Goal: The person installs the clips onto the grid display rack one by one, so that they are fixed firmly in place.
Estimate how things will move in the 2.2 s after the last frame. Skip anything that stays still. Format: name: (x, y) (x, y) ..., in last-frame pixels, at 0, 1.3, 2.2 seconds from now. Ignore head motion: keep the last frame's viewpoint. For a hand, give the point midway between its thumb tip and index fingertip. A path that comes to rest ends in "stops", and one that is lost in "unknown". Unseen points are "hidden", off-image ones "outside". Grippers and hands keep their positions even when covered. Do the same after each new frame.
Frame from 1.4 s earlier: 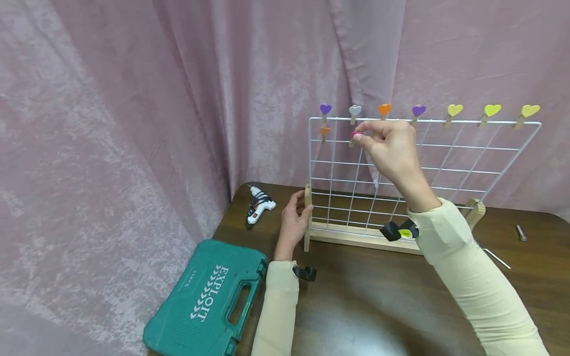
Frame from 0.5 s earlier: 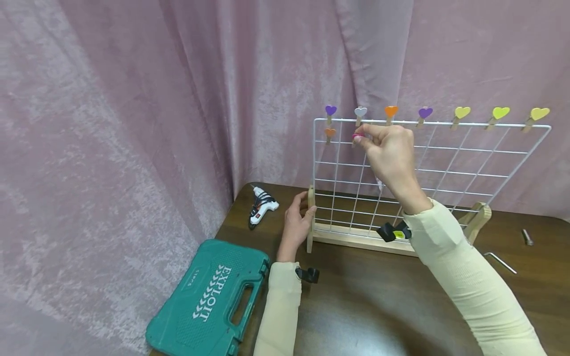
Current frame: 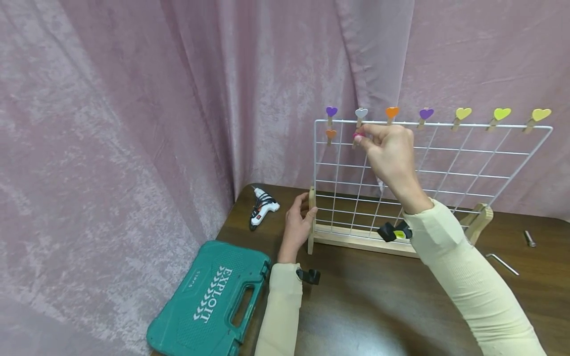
right hand: (352, 136) (372, 154) (446, 232)

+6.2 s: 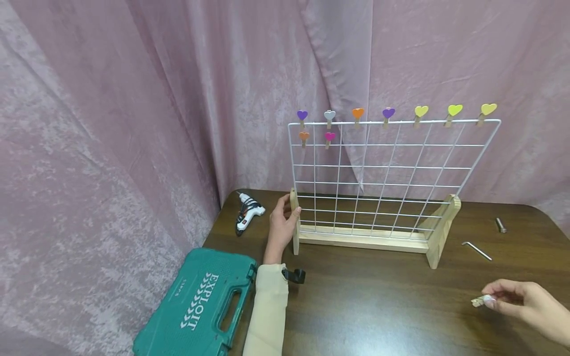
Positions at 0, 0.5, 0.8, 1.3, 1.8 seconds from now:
white heart clip: (484, 301) (456, 270) (433, 242) (405, 205) (371, 153)
right hand: (481, 297) (450, 267) (426, 240) (398, 201) (367, 153)

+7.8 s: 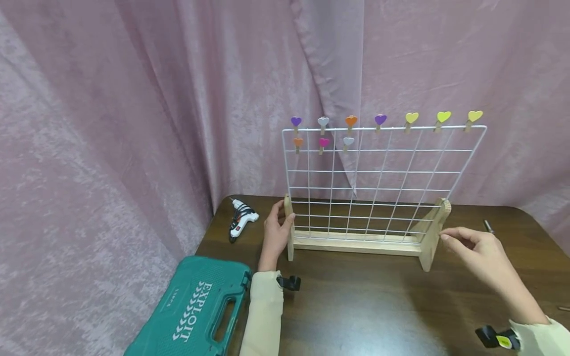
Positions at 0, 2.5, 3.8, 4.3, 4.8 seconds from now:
orange heart clip: hidden (500, 331) (424, 198) (390, 157) (378, 145)
right hand: (438, 235) (492, 329) (423, 199) (389, 155) (377, 141)

